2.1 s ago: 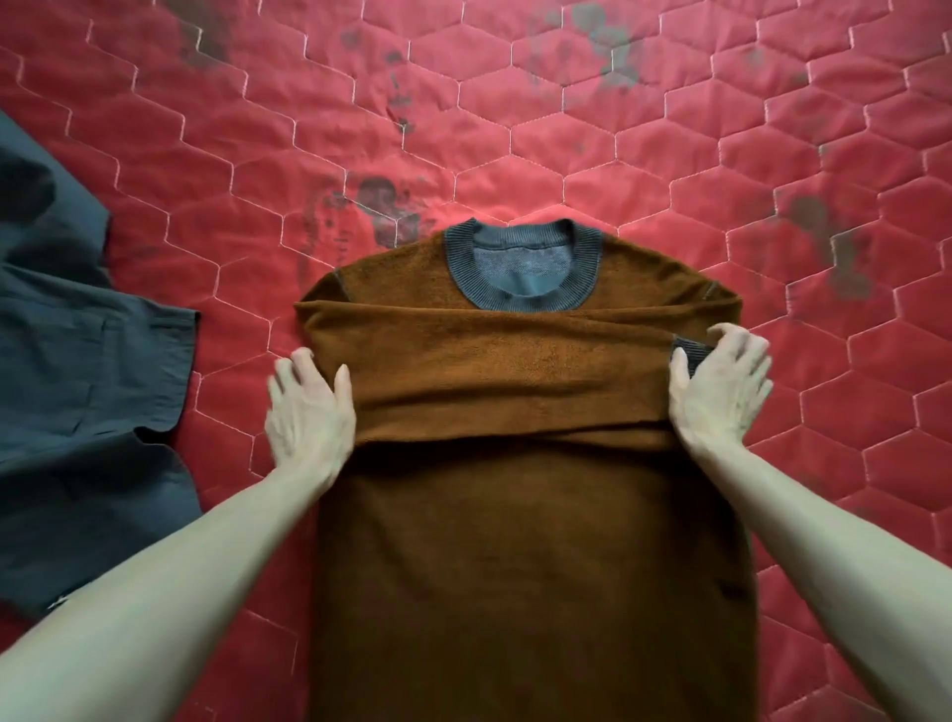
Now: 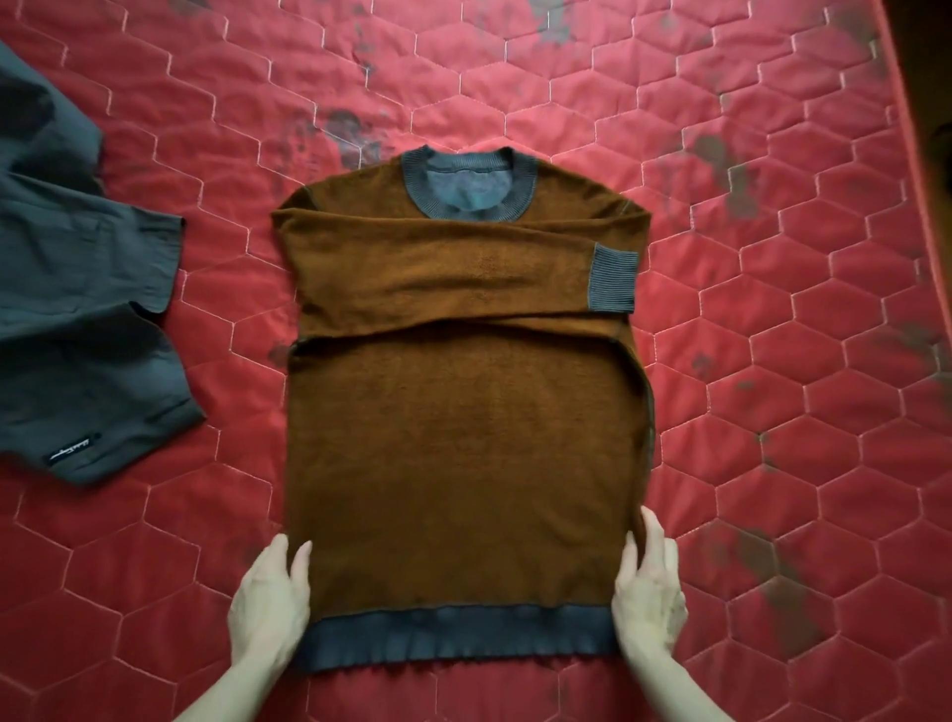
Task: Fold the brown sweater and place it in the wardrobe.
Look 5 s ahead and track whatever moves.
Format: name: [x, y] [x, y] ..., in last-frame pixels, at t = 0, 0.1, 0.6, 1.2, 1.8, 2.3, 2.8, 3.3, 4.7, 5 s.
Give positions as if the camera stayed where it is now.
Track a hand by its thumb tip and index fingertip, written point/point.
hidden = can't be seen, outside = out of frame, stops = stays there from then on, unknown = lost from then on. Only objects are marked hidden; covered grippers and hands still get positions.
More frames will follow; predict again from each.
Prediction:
brown sweater with gray trim: [466, 395] [465, 395] [470, 394] [468, 389] [467, 385] [467, 336] [467, 321] [465, 313] [468, 333] [470, 329]
left hand: [302, 546]/[285, 549] [297, 546]/[282, 548] [303, 649]/[310, 571] [336, 648]/[327, 565] [319, 557]/[332, 541] [309, 437]/[318, 434] [306, 351]/[311, 370] [364, 379]/[356, 338] [375, 214]/[389, 163] [390, 175]/[398, 150]

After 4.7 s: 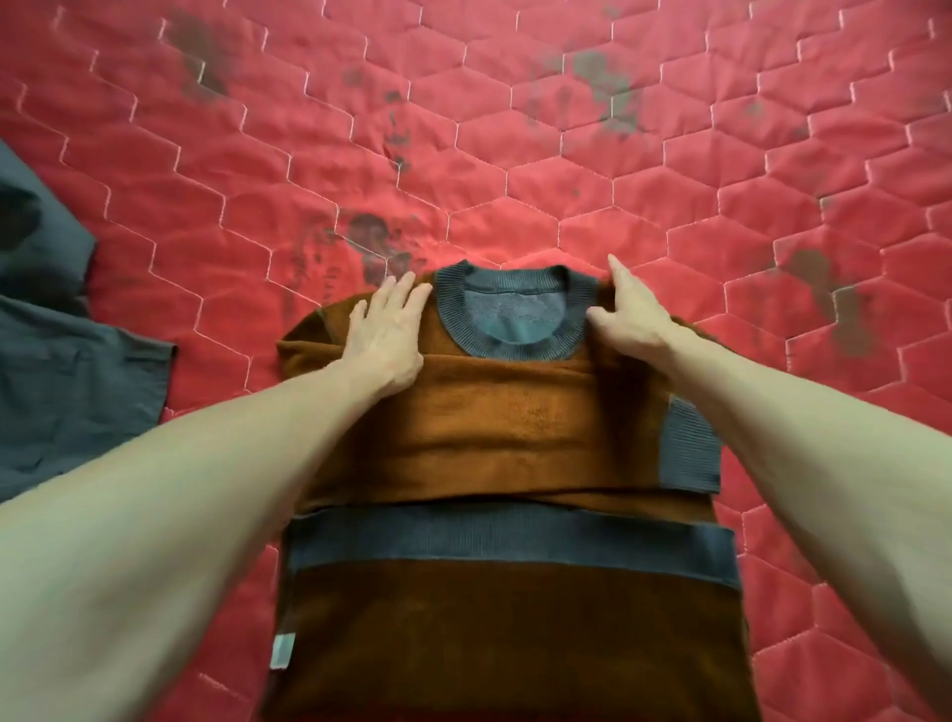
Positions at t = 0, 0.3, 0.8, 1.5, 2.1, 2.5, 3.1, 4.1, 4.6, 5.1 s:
brown sweater with gray trim: [506, 491] [509, 488] [512, 513] [512, 517] [515, 522] [508, 525] [510, 524] [510, 524] [508, 524] [498, 542]
left hand: [400, 343]/[420, 281] [420, 297]/[431, 264] [408, 398]/[408, 384] [323, 333]/[318, 297] [293, 364]/[330, 338] [401, 414]/[408, 356] [406, 391]/[391, 390] [406, 707]/[445, 598] [266, 697]/[344, 608] [249, 655]/[260, 671]
right hand: [591, 310]/[613, 258] [583, 307]/[590, 277] [604, 410]/[608, 384] [642, 332]/[669, 295] [610, 387]/[602, 375] [625, 374]/[631, 337] [673, 364]/[698, 333] [617, 657]/[600, 558] [731, 704]/[673, 621] [778, 662]/[780, 647]

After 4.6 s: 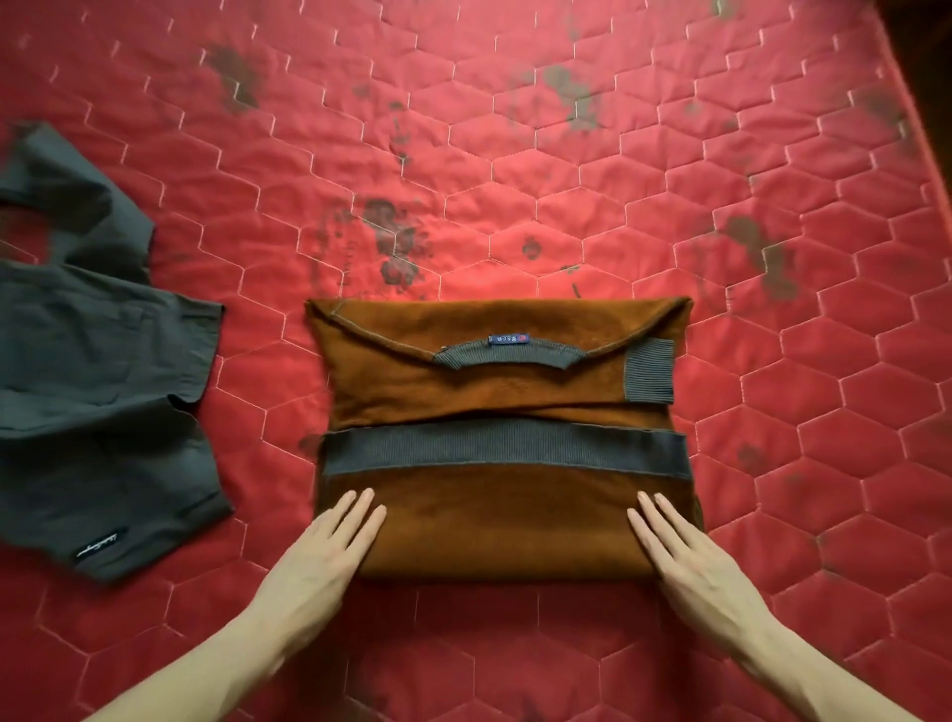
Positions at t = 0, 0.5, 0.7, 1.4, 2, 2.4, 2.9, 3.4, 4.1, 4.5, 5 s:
brown sweater with gray trim: [503, 436] [494, 423] [500, 403] [498, 373] [494, 376] [501, 375] [502, 375] [415, 355] [386, 364] [393, 365] [398, 366]
left hand: [310, 575]/[370, 511] [302, 517]/[314, 523] [324, 404]/[316, 411] [328, 301]/[320, 312] [383, 368]/[362, 322] [398, 359]/[356, 319] [520, 393]/[514, 341] [367, 292]/[414, 320] [314, 323]/[295, 297] [352, 324]/[313, 295] [337, 311]/[340, 311]
right hand: [687, 562]/[641, 509] [709, 496]/[711, 489] [693, 400]/[701, 400] [649, 295]/[677, 311] [597, 358]/[616, 319] [628, 339]/[667, 312] [630, 344]/[644, 346] [367, 322]/[394, 296] [418, 368]/[434, 323] [418, 363]/[444, 317] [429, 350]/[447, 309]

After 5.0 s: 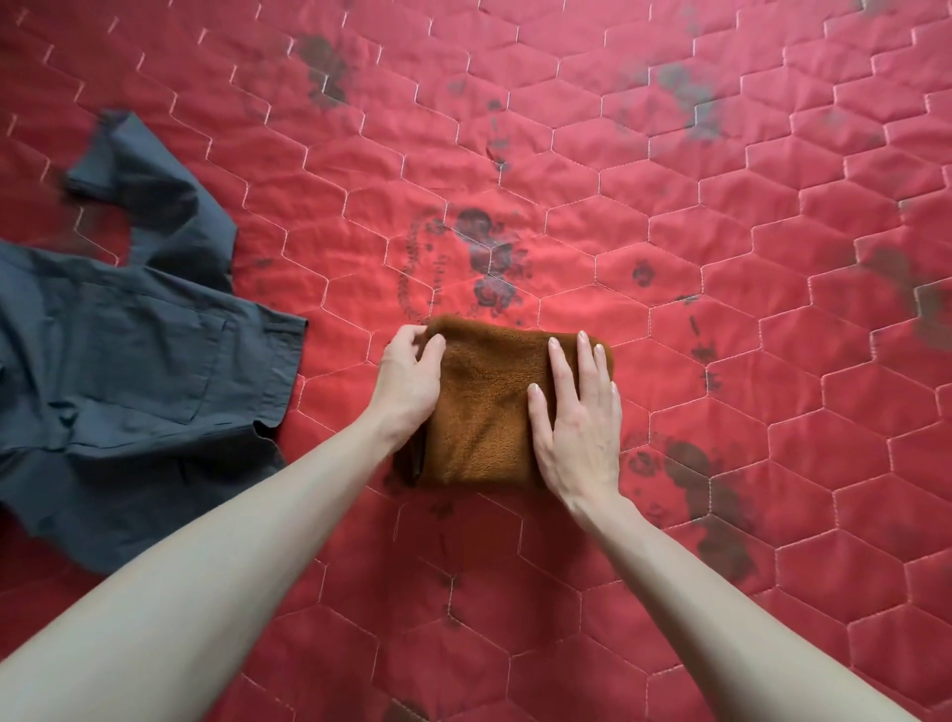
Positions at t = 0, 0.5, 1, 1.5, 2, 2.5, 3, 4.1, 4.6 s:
brown sweater with gray trim: [501, 405] [503, 404] [504, 406] [500, 404] [503, 407] [505, 421] [616, 693] hidden hidden
left hand: [438, 339]/[438, 338] [499, 399]/[487, 349] [460, 368]/[396, 336] [456, 366]/[394, 343] [448, 354]/[398, 353] [440, 372]/[404, 363] [106, 509]/[190, 415] unknown
right hand: [539, 389]/[560, 344] [541, 385]/[556, 343] [546, 377]/[616, 340] [545, 379]/[616, 346] [543, 373]/[600, 355] [567, 388]/[571, 379] unknown

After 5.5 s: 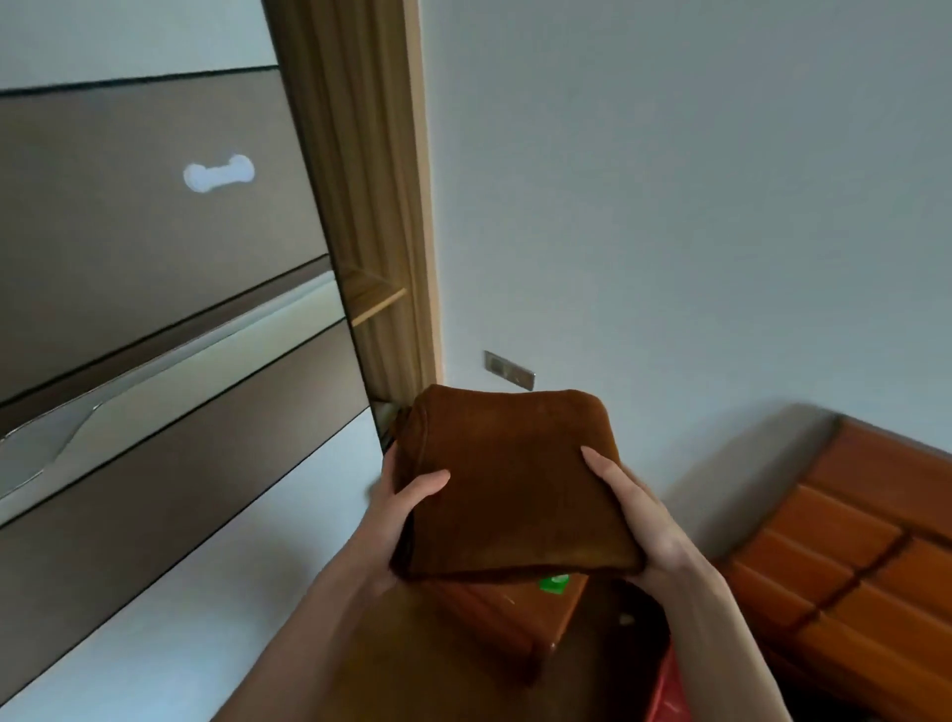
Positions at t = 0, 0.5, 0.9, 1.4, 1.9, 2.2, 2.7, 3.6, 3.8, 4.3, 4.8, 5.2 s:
brown sweater with gray trim: [510, 484] [381, 403] [307, 377] [305, 346] [295, 335] [292, 356] [263, 353] [185, 383] [163, 393] [86, 442] [2, 500] outside
white and taupe sliding wardrobe door: [149, 313] [149, 313] [149, 313] [149, 313] [149, 313] [51, 225] outside outside outside outside outside outside
left hand: [457, 472]/[431, 436] [322, 406]/[302, 399] [234, 391]/[202, 374] [260, 361]/[264, 373] [257, 347]/[258, 358] [255, 367]/[258, 384] [221, 363]/[226, 382] [131, 401]/[142, 408] [104, 413]/[118, 420] [6, 474]/[28, 481] outside outside
right hand: [585, 445]/[576, 455] [443, 362]/[431, 388] [374, 325]/[359, 349] [332, 285]/[335, 311] [339, 239]/[344, 247] [311, 166]/[308, 191] [285, 186]/[280, 214] [190, 221]/[183, 250] [155, 234]/[155, 263] [68, 264]/[90, 276] outside/[4, 323] outside

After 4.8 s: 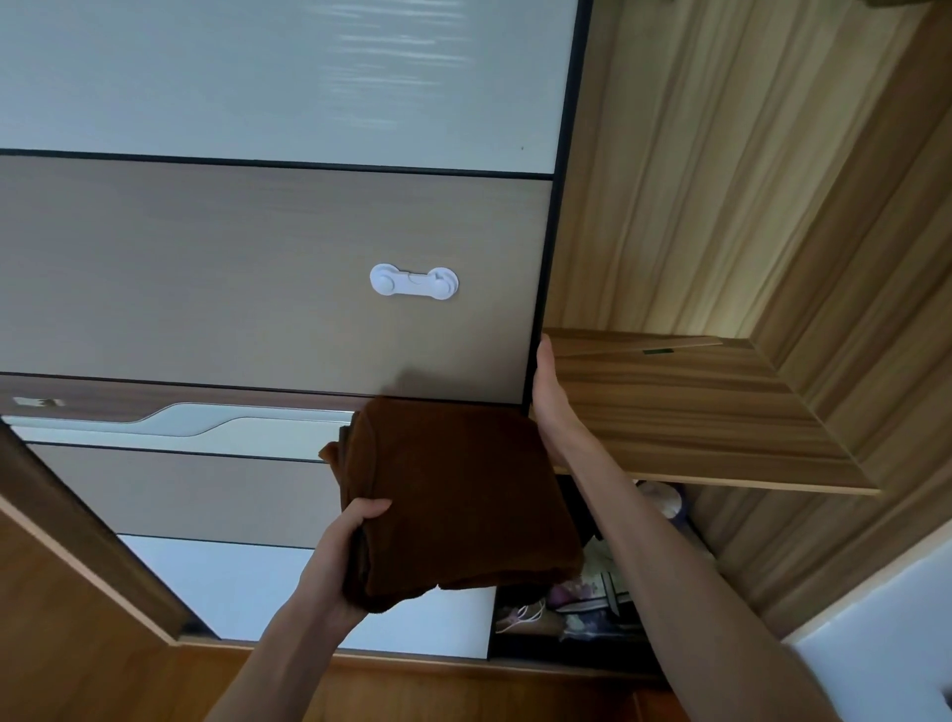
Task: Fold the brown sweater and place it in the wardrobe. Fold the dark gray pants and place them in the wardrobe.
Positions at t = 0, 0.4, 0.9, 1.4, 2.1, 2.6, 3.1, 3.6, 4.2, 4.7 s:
brown sweater with gray trim: [454, 500] [417, 500] [483, 507] [600, 493] [646, 412] [636, 413] [640, 412] [643, 409] [636, 394] [636, 394]
white and taupe sliding wardrobe door: [231, 310] [181, 308] [414, 445] [414, 445] [414, 445] [414, 445] [414, 445] [414, 445] [414, 445] hidden
left hand: [397, 507]/[405, 500] [355, 507]/[372, 499] [436, 512]/[436, 500] [559, 479]/[543, 470] [621, 389]/[587, 396] [618, 413]/[583, 396] [621, 400]/[604, 372] [621, 398]/[606, 377] [644, 374]/[635, 345] [722, 438]/[735, 402]
right hand: [539, 331]/[532, 341] [497, 331]/[501, 332] [548, 413]/[532, 436] [646, 459]/[637, 482] [693, 409]/[701, 418] [680, 418]/[699, 416] [665, 408]/[673, 390] [681, 394]/[682, 383] [728, 391]/[743, 376] [853, 491]/[902, 477]

